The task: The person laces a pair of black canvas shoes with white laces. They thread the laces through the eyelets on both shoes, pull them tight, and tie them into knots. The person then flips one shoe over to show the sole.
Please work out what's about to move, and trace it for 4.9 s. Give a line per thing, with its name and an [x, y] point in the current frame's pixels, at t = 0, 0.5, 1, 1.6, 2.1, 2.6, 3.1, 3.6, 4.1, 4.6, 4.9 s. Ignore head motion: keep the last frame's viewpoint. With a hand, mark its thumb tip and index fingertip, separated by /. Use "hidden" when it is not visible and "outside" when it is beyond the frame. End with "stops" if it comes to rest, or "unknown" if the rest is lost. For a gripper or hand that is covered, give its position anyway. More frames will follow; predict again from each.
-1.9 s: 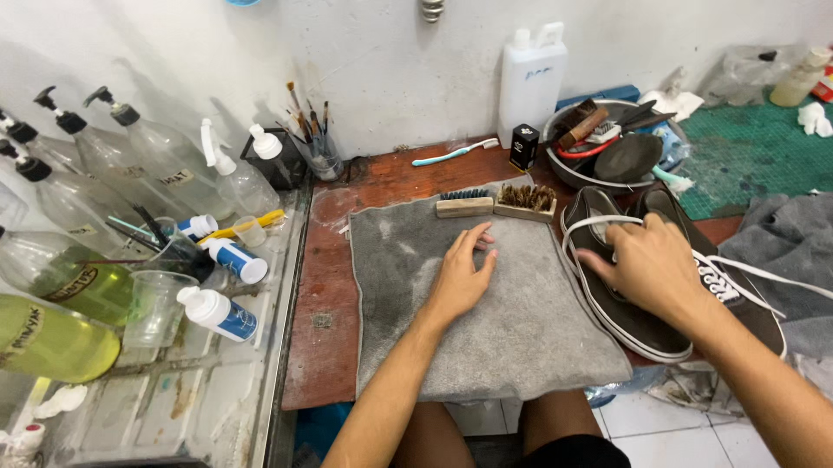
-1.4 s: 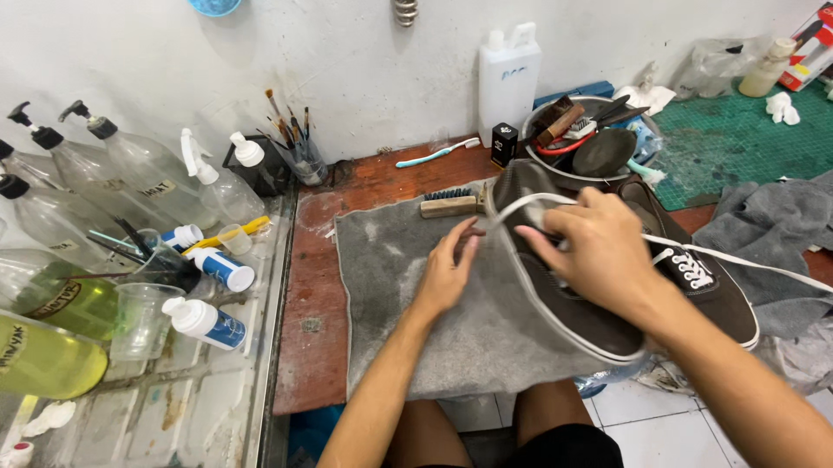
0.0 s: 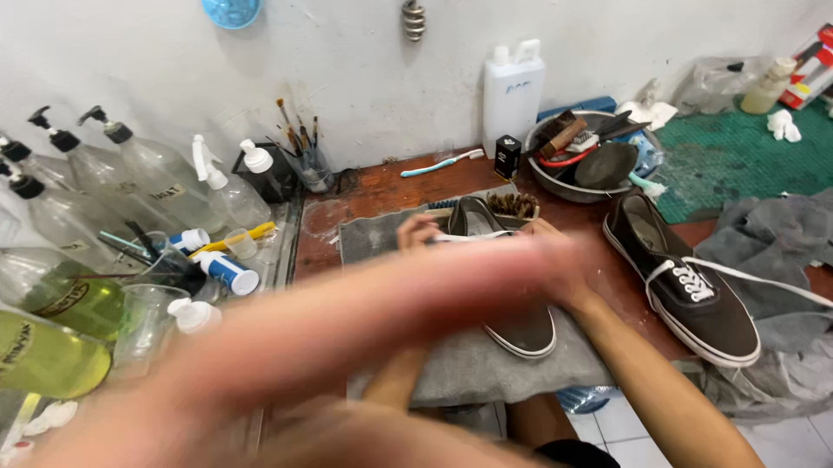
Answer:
black canvas shoe: [501, 279] [502, 280] [502, 284] [503, 289] [496, 292] [492, 294] [472, 300] [472, 301] [470, 301] [473, 298] [475, 297]
white shoelace: [471, 238] [495, 267] [498, 271] [499, 272] [492, 283] [492, 283] [469, 291] [470, 293] [468, 292] [471, 287] [475, 280]
left hand: [445, 235]/[444, 237] [408, 250]/[394, 212] [487, 263]/[482, 259] [485, 264]/[478, 263] [474, 258]/[471, 262] [479, 241]/[475, 261] [452, 238]/[449, 265] [458, 248]/[454, 271] [459, 249]/[448, 269] [461, 249]/[458, 251] [470, 265]/[463, 260]
right hand: [517, 236]/[520, 243] [521, 241]/[524, 220] [509, 254]/[500, 242] [493, 270]/[486, 264] [480, 276]/[482, 275] [483, 268]/[483, 274] [457, 278]/[462, 271] [464, 281]/[467, 270] [462, 272]/[466, 271] [458, 273]/[460, 265] [476, 240]/[471, 241]

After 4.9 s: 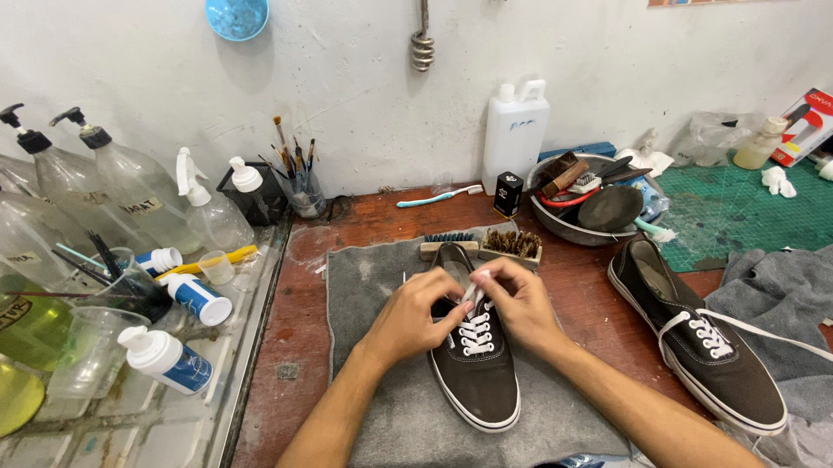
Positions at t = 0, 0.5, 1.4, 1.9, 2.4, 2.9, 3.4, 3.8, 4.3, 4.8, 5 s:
left hand: [470, 305]/[463, 298] [465, 289]/[467, 280] [470, 306]/[467, 297] [456, 291]/[457, 289] [453, 283]/[455, 277] [457, 291]/[460, 279] [459, 290]/[463, 289] [449, 277]/[455, 275] [472, 324]/[471, 287] [465, 320]/[470, 279] [457, 312]/[465, 284]
right hand: [476, 277]/[470, 278] [464, 301]/[461, 295] [489, 196]/[499, 179] [492, 155]/[515, 138] [477, 193]/[476, 183] [467, 282]/[466, 284] [459, 303]/[454, 278] [455, 307]/[455, 284] [482, 266]/[471, 262] [474, 274]/[464, 269] [466, 284]/[462, 273]

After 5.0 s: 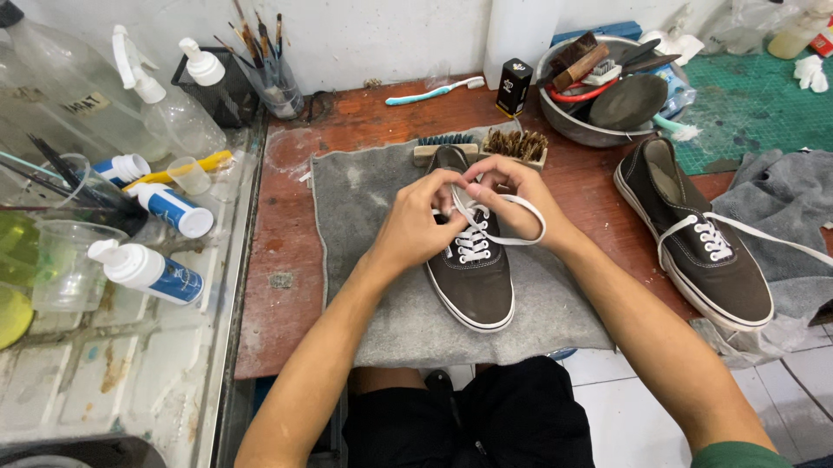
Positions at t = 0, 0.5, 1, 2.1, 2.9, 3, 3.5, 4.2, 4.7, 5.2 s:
left hand: [459, 217]/[469, 187] [461, 203]/[473, 177] [449, 203]/[463, 180] [448, 205]/[455, 217] [480, 222]/[476, 211] [478, 220]/[470, 218] [425, 166]/[434, 171] [452, 183]/[442, 198] [430, 175]/[427, 164] [463, 230]/[454, 215]
right hand: [469, 187]/[464, 175] [465, 207]/[467, 195] [500, 174]/[495, 147] [467, 204]/[457, 187] [479, 184]/[478, 196] [481, 183]/[479, 197] [475, 187]/[475, 197] [480, 181]/[478, 202] [469, 200]/[472, 206] [470, 205]/[470, 205]

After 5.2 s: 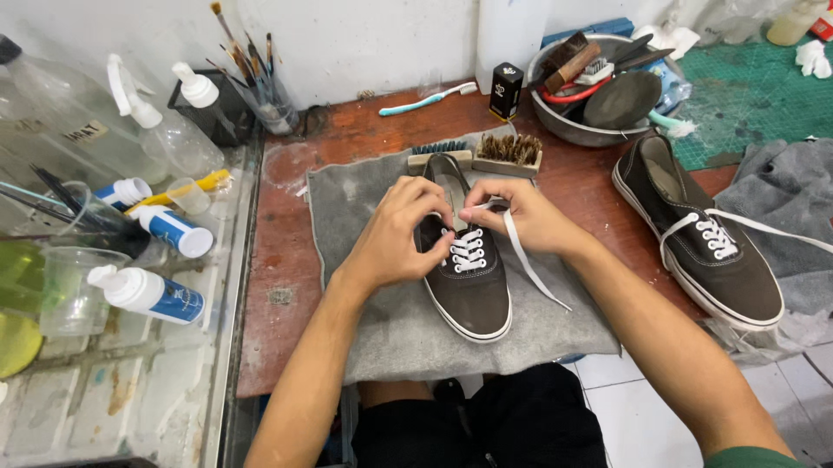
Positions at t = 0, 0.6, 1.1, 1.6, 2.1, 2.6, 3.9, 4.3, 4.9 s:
black canvas shoe: [465, 252] [469, 249] [480, 245] [469, 246] [434, 244] stops
white shoelace: [472, 246] [475, 240] [483, 240] [471, 236] [438, 237] [448, 241] [439, 243] [434, 248] [443, 244]
left hand: [455, 240]/[445, 225] [464, 234]/[459, 228] [468, 228]/[474, 221] [431, 201]/[430, 194] [379, 179]/[382, 166] [449, 242]/[440, 238] [451, 264]/[437, 233] stops
right hand: [462, 215]/[462, 214] [469, 193]/[467, 192] [467, 189]/[464, 187] [470, 188]/[468, 193] [461, 200]/[456, 203] [457, 210]/[452, 199] [465, 205]/[469, 186] [457, 206]/[459, 226] [468, 209]/[486, 229]

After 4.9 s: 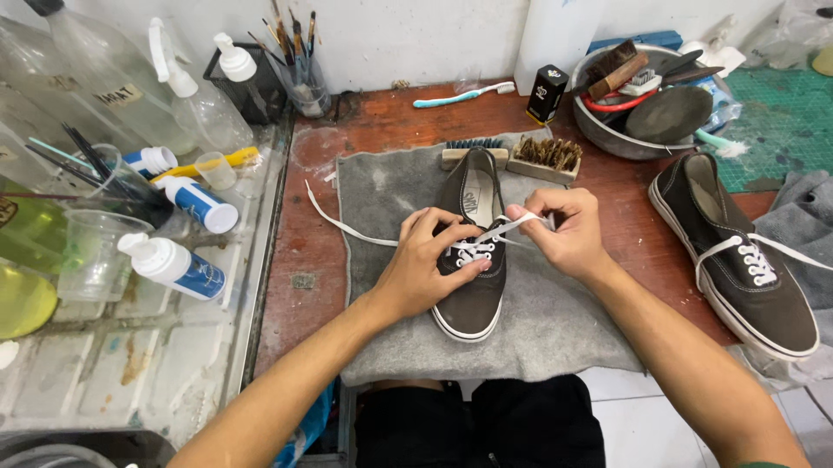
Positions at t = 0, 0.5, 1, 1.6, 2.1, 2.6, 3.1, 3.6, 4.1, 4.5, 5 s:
left hand: [485, 267]/[477, 234] [485, 266]/[477, 233] [483, 261]/[471, 238] [461, 257]/[466, 245] [463, 243]/[466, 232] [465, 258]/[489, 227] [473, 248]/[484, 227] [469, 244]/[478, 218] [470, 253]/[475, 238] [471, 247]/[478, 242] [420, 204]/[422, 190]
right hand: [510, 211]/[526, 233] [530, 182]/[541, 220] [737, 72]/[695, 136] [475, 232]/[479, 229] [472, 217]/[489, 223] [479, 206]/[499, 219] [476, 208]/[498, 220] [478, 208]/[498, 219] [480, 204]/[503, 220] stops

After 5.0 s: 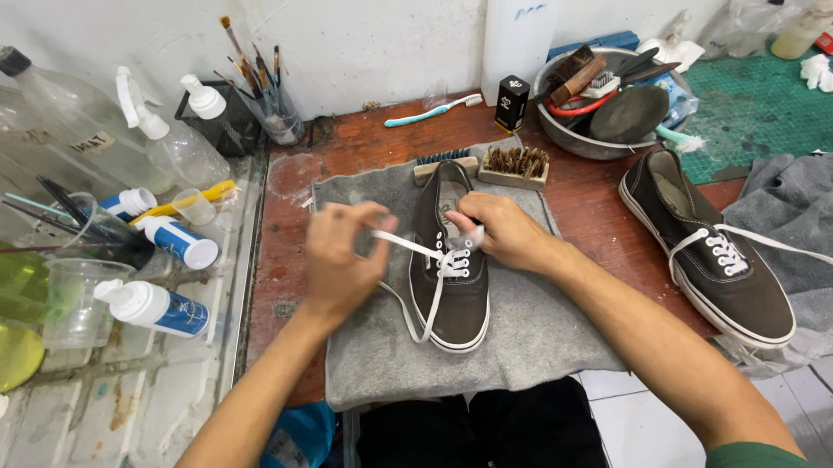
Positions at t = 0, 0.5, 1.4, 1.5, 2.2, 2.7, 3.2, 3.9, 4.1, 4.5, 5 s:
white shoelace: [446, 263] [436, 262] [451, 264] [452, 266] [456, 265] [456, 265] [460, 262] [464, 272] [464, 275] [457, 274] [450, 257]
left hand: [385, 224]/[385, 211] [343, 198]/[332, 185] [443, 277]/[455, 254] [456, 278]/[457, 261] [453, 261]/[457, 259] [459, 259]/[457, 249] [464, 266]/[455, 265] [522, 340]/[487, 348] [542, 435]/[500, 413] [535, 389]/[510, 394] [414, 268]/[427, 288]
right hand: [451, 214]/[473, 229] [447, 214]/[470, 230] [460, 231]/[453, 232] [464, 229]/[455, 225] [453, 220]/[448, 208] [454, 219]/[448, 210] [460, 208]/[453, 200] [466, 212]/[458, 207] [465, 209]/[457, 204] [465, 211]/[457, 205] [461, 207]/[451, 196]

